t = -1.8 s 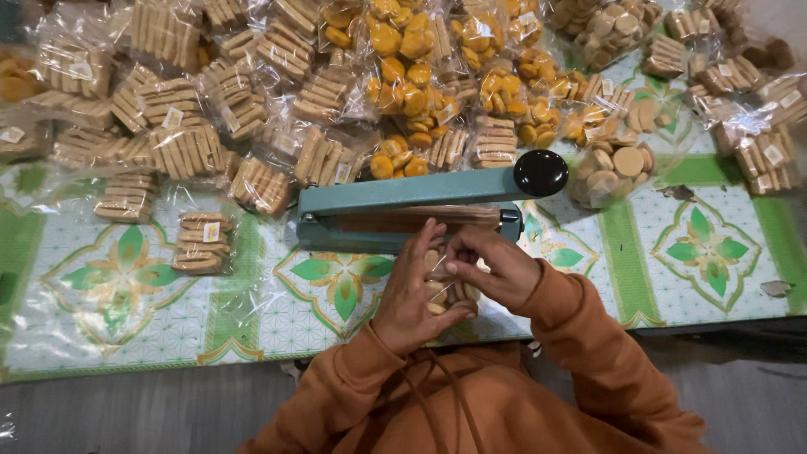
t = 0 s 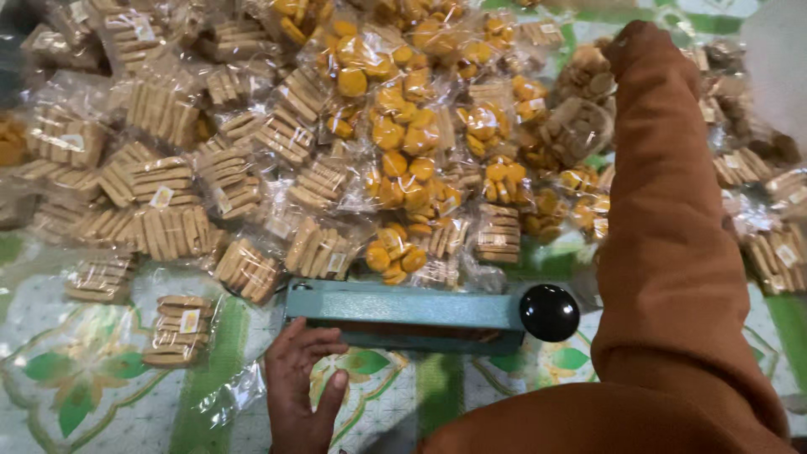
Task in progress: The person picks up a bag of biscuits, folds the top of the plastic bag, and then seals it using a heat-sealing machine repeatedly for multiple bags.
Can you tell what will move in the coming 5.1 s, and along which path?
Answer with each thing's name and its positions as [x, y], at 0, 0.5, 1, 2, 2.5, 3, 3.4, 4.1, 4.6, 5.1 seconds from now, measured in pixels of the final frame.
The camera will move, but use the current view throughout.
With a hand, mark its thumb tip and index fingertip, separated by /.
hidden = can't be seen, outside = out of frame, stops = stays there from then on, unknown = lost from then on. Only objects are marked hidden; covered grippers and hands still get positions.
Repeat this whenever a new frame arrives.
clear bag of round biscuits: hidden hidden [434, 452] [422, 412] [424, 405] [444, 408] [433, 422] [432, 418] [437, 421] outside
left hand: [345, 374]/[305, 322] [413, 399]/[381, 319] outside/[422, 367] outside/[386, 363] [445, 452]/[403, 355] [453, 432]/[441, 399] [425, 410]/[425, 398] [420, 390]/[428, 379] [419, 413]/[429, 402] [416, 438]/[423, 425]

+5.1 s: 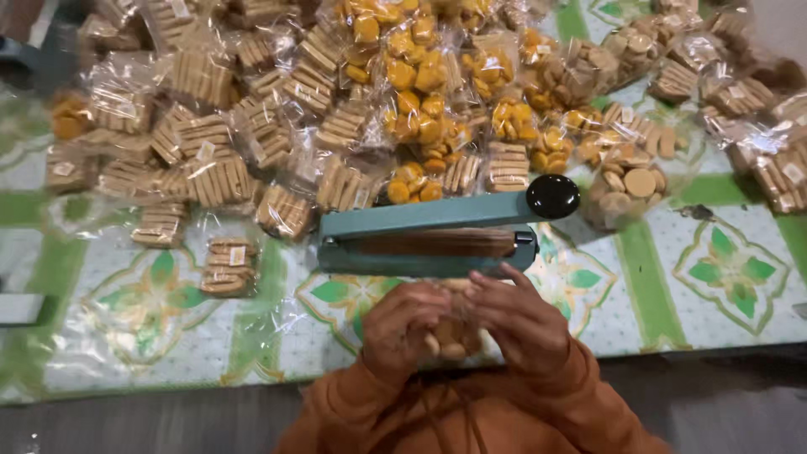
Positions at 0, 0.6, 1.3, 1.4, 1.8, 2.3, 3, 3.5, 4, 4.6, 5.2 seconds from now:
clear bag of round biscuits: [450, 328] [451, 298] [454, 296] [454, 297] [460, 307] [475, 300] [473, 282] [464, 285] stops
left hand: [439, 301]/[445, 298] [436, 269]/[444, 266] [446, 279]/[418, 274] [446, 279]/[413, 275] [447, 286]/[424, 267] [433, 279]/[490, 283] [425, 259]/[487, 265] [417, 264]/[475, 270] stops
right hand: [484, 306]/[478, 301] [474, 270]/[468, 270] [465, 278]/[492, 263] [466, 279]/[495, 257] [474, 284]/[470, 277] [486, 252]/[477, 239] [523, 164]/[499, 167] [483, 194]/[497, 199] [462, 210]/[455, 208] [455, 205]/[455, 204] [453, 202]/[453, 199]

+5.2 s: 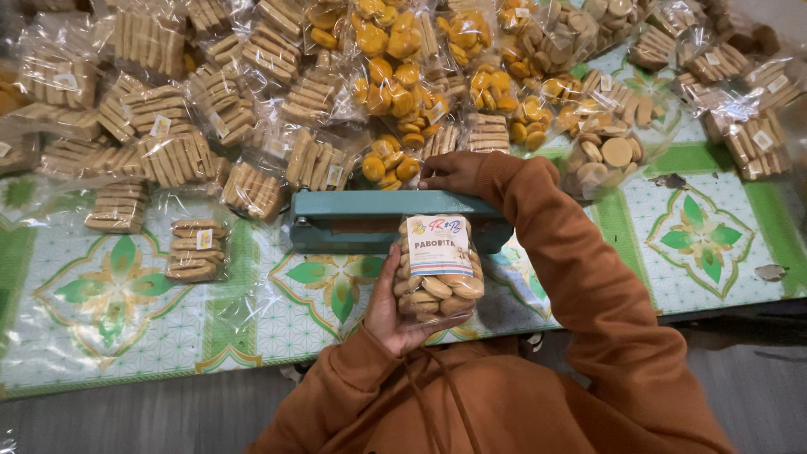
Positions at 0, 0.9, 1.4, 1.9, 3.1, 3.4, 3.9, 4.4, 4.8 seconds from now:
clear bag of round biscuits: [438, 267] [438, 267] [437, 267] [434, 264] [436, 286] [433, 284] [440, 282] [441, 286] [443, 290]
left hand: [388, 246]/[451, 250] [387, 246]/[449, 251] [387, 245]/[448, 249] [384, 245]/[449, 251] [428, 268]/[424, 263] [420, 263]/[424, 264] [459, 297]/[415, 217] [462, 299]/[421, 219] [464, 303]/[424, 219]
right hand: [423, 186]/[424, 183] [423, 185]/[423, 184] [423, 184]/[424, 184] [422, 183]/[421, 178] [446, 267]/[442, 258] [468, 267]/[466, 256] [447, 281]/[444, 234] [458, 272]/[457, 264] [464, 270]/[461, 255]

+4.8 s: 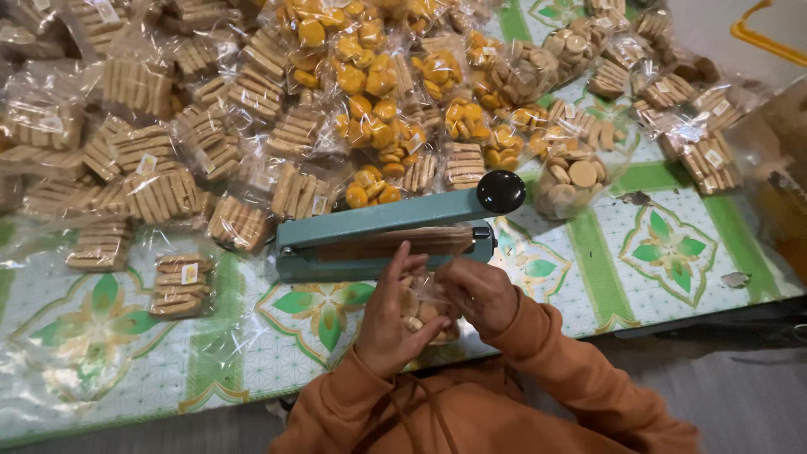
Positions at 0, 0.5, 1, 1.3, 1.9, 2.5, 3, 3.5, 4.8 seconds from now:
clear bag of round biscuits: [426, 309] [650, 140] [521, 11] hidden hidden hidden hidden hidden hidden
clear bag of round biscuits: [569, 183] [569, 183] [569, 183] [569, 183] [431, 289] [416, 299] [422, 299] [412, 307] [405, 310]
left hand: [447, 320]/[405, 241] [394, 301]/[351, 247] [399, 304]/[365, 256] [426, 302]/[411, 263] [461, 335]/[405, 258] [437, 341]/[378, 254] [406, 299]/[412, 276] [399, 286]/[408, 283] [398, 299]/[397, 292]
right hand: [446, 288]/[442, 274] [625, 43]/[622, 45] [547, 45]/[545, 15] [609, 185]/[613, 165] [448, 322]/[457, 319] [451, 265]/[422, 258] [441, 251]/[439, 250] [436, 301]/[437, 297] [433, 291]/[426, 292]

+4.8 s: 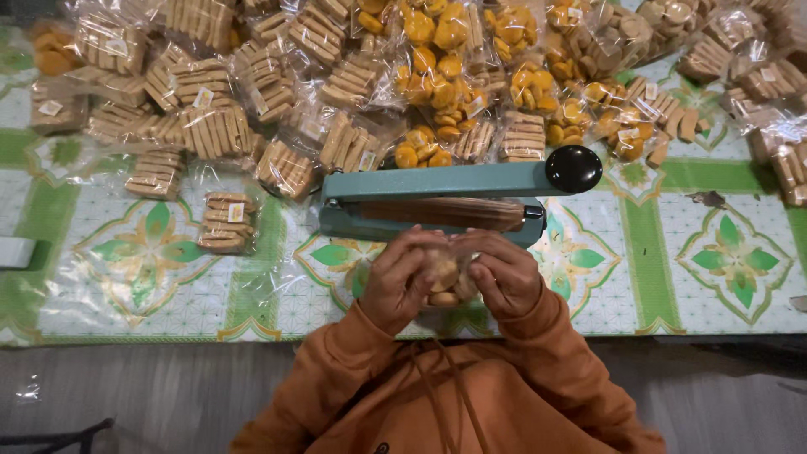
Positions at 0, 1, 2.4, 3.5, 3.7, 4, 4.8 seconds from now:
clear bag of round biscuits: [445, 277] [445, 274] [478, 289] [457, 260] [453, 260] stops
teal heat sealer with black knob: [438, 199] [438, 199] [438, 199] [432, 205] [425, 206] stops
left hand: [437, 264]/[436, 257] [436, 258]/[430, 251] [436, 267]/[482, 269] [412, 235]/[465, 234] [409, 235]/[464, 235] stops
right hand: [474, 262]/[466, 262] [457, 258]/[466, 252] [485, 231]/[481, 220] [460, 166]/[469, 170] [444, 178]/[438, 177] [439, 180]/[431, 181] [429, 175]/[428, 173]

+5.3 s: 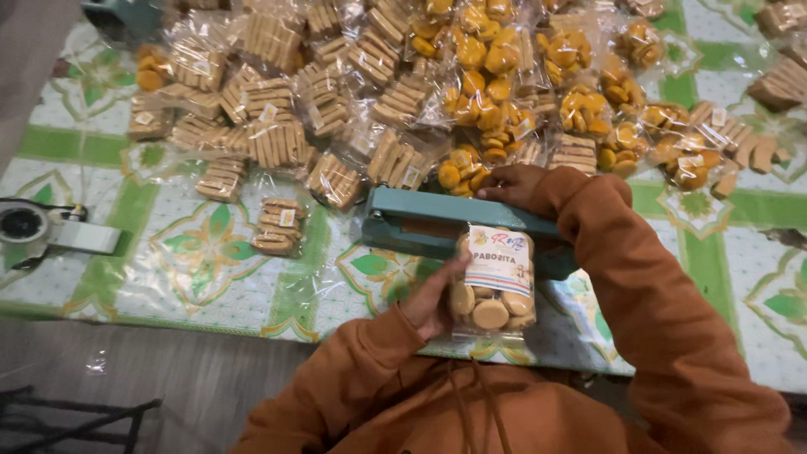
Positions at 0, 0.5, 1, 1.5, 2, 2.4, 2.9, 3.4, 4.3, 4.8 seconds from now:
clear bag of round biscuits: [496, 280] [494, 277] [492, 276] [492, 277] [493, 276] [505, 301] [503, 300] [517, 298] [540, 298] [719, 248]
teal heat sealer with black knob: [469, 228] [468, 228] [466, 228] [467, 227] [471, 224] [481, 214] stops
left hand: [467, 254]/[494, 257] [479, 265]/[489, 261] [476, 264]/[491, 263] [477, 263]/[491, 262] [479, 266]/[491, 260] [489, 340]/[492, 247] [496, 285]/[494, 277] [531, 333]/[513, 242] [556, 334]/[548, 229] [507, 307]/[500, 238]
right hand: [480, 194]/[486, 193] [484, 193]/[487, 188] [484, 192]/[487, 185] [486, 192]/[490, 183] [489, 181]/[490, 167] [552, 260]/[550, 232] [520, 292]/[519, 283] [532, 301]/[548, 262] [558, 273]/[560, 270] [737, 187]/[732, 178]

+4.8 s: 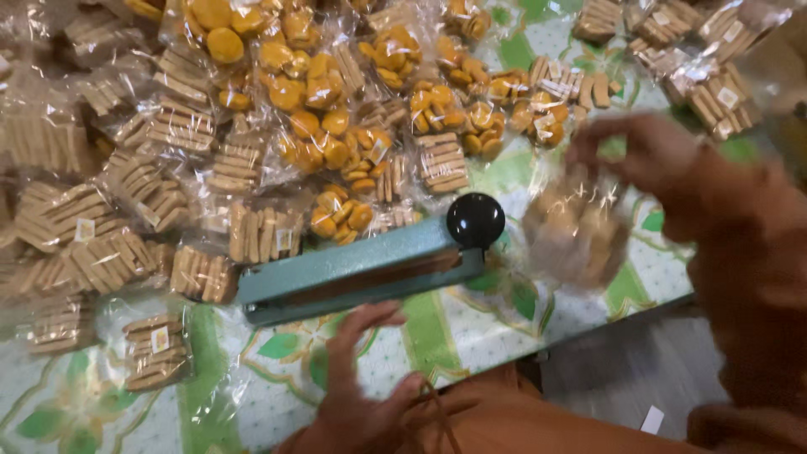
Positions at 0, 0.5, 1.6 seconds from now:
clear bag of round biscuits: [576, 230] outside hidden
clear bag of loose oblong biscuits: [570, 83] [570, 83] [556, 99]
clear bag of stacked biscuit sticks: [723, 101] [723, 101] [706, 90]
left hand: [415, 379]/[381, 315] [320, 287]/[281, 257] [574, 125]/[584, 101]
right hand: [570, 171]/[564, 161] outside [634, 99]/[658, 68]

